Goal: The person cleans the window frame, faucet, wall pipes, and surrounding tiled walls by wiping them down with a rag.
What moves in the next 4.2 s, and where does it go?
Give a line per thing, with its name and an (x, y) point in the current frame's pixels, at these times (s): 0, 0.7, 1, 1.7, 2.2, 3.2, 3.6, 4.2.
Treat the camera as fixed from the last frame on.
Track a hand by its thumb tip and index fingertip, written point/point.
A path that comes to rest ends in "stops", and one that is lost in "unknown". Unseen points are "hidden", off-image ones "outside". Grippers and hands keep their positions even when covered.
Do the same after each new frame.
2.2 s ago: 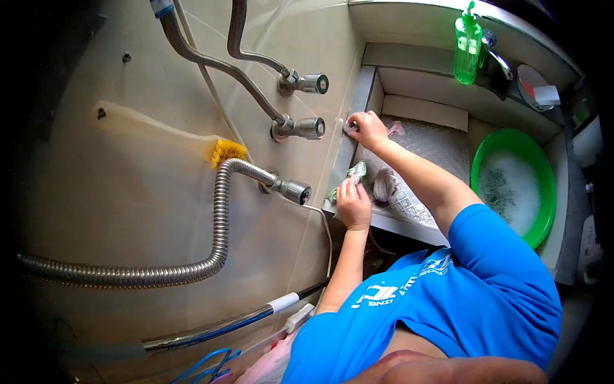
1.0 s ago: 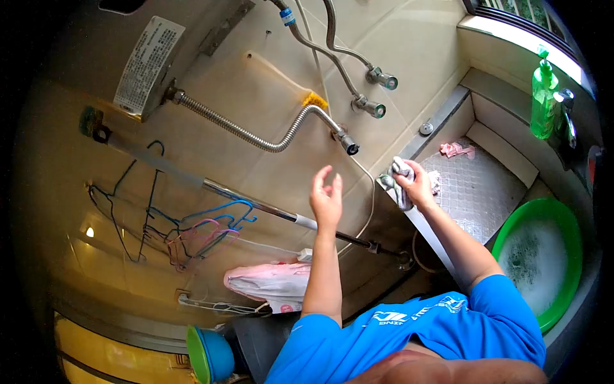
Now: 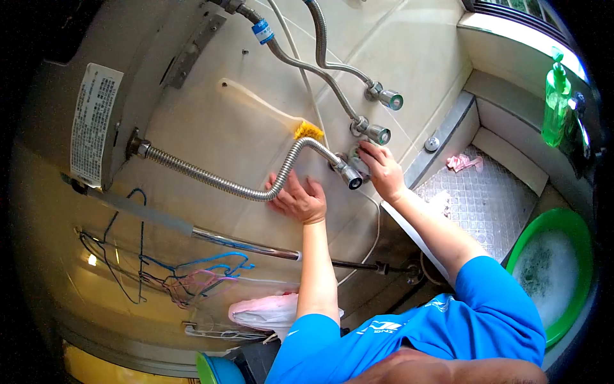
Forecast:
grey-white rag with green patches: (358, 159) (392, 139) (383, 134) (416, 135) (346, 24) (360, 59) (405, 29) (407, 17)
right hand: (369, 165)/(357, 150) (392, 146)/(389, 125) (391, 138)/(380, 118) (421, 134)/(416, 117) (346, 29)/(329, 12) (367, 64)/(344, 56) (398, 21)/(397, 10) (403, 5)/outside

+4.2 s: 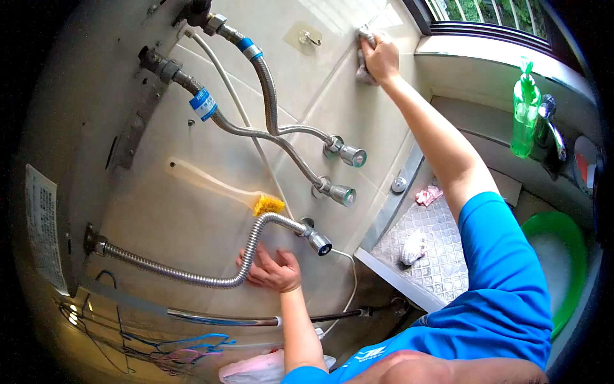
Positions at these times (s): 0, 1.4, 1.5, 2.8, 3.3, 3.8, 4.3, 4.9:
grey-white rag with green patches: (365, 56) (391, 86) (391, 79) (389, 71) (406, 73) (405, 76) (364, 77) (345, 130)
right hand: (359, 43)/(361, 36) (392, 77)/(389, 61) (393, 73)/(390, 58) (394, 78)/(389, 63) (388, 50)/(396, 54) (388, 53)/(398, 55) (362, 90)/(365, 76) (353, 138)/(341, 123)

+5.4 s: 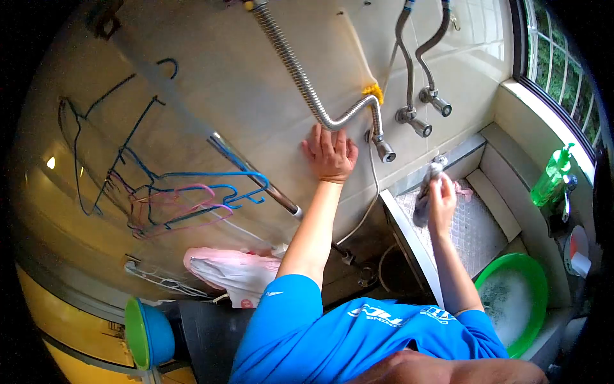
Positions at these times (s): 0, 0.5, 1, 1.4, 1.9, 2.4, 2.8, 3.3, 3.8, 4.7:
grey-white rag with green patches: (427, 194) (303, 152) (342, 205) (375, 288) (376, 331) (373, 377) (381, 368) (358, 373) outside outside
left hand: (349, 143)/(341, 122) (345, 253)/(342, 234) (329, 265)/(323, 246) (379, 301)/(388, 264) (378, 336)/(392, 320) (371, 380)/(390, 376) (378, 371)/(398, 367) (359, 377)/(374, 369) outside outside
right hand: (433, 180)/(433, 170) (306, 154)/(303, 138) (345, 214)/(341, 203) (369, 294)/(372, 280) outside/(403, 379) outside outside unknown

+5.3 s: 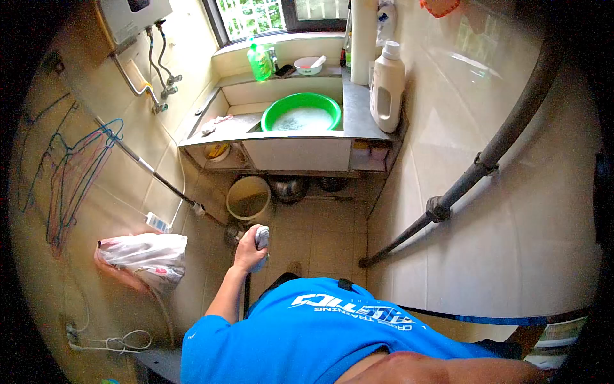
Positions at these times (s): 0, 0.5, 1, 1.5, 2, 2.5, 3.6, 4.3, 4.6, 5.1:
grey-white rag with green patches: (261, 242) (261, 242) (257, 214) (251, 130) (223, 135) (184, 118) (191, 58) (221, 88) (238, 82) (223, 75)
left hand: (264, 246)/(261, 226) (264, 248)/(261, 228) (262, 209)/(255, 195) (268, 128)/(265, 127) (227, 135)/(222, 131) (187, 121)/(180, 117) (191, 61)/(191, 56) (228, 76)/(226, 80) (238, 69)/(237, 75) (226, 72)/(220, 72)

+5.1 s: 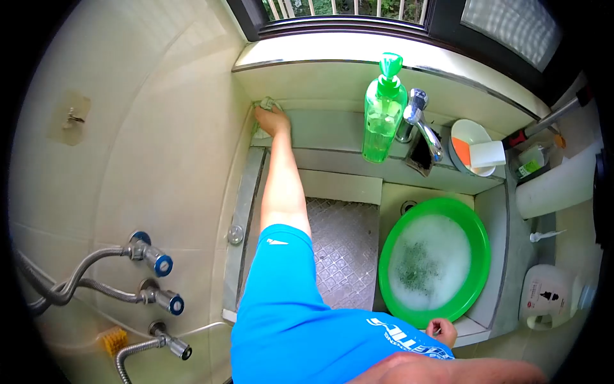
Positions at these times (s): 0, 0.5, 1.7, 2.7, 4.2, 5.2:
grey-white rag with green patches: (266, 111) (263, 113) (257, 159) (247, 106) hidden (363, 199)
green pump bottle of dish soap: (384, 115) (384, 115) (384, 115) (384, 115) (378, 105) (249, 118)
left hand: (271, 103)/(257, 103) (273, 109)/(264, 103) (250, 161)/(250, 156) (248, 118)/(243, 105) (392, 142)/(370, 130) (367, 168)/(357, 172)
right hand: (431, 324)/(433, 323) (369, 298)/(368, 293) (375, 297)/(375, 291) (381, 297)/(380, 286) (388, 295)/(389, 284) (387, 295)/(388, 287)

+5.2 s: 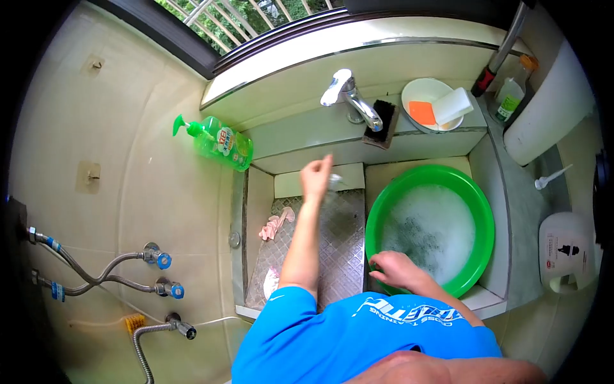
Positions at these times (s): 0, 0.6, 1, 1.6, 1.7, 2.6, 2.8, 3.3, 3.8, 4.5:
grey-white rag with green patches: (333, 186) (347, 195) (294, 177) (359, 132) (360, 131) (342, 131) (342, 107) (344, 117) (388, 99) (426, 154)
black-bristled scrub brush: (381, 124) (354, 146) (268, 144) stops
left hand: (327, 157)/(323, 163) (339, 161)/(341, 167) (276, 154)/(287, 159) (346, 110)/(347, 103) (349, 116)/(346, 111) (329, 109)/(326, 97) (327, 76)/(340, 74) (349, 110)/(342, 108) (395, 114)/(395, 104) (427, 122)/(430, 133)

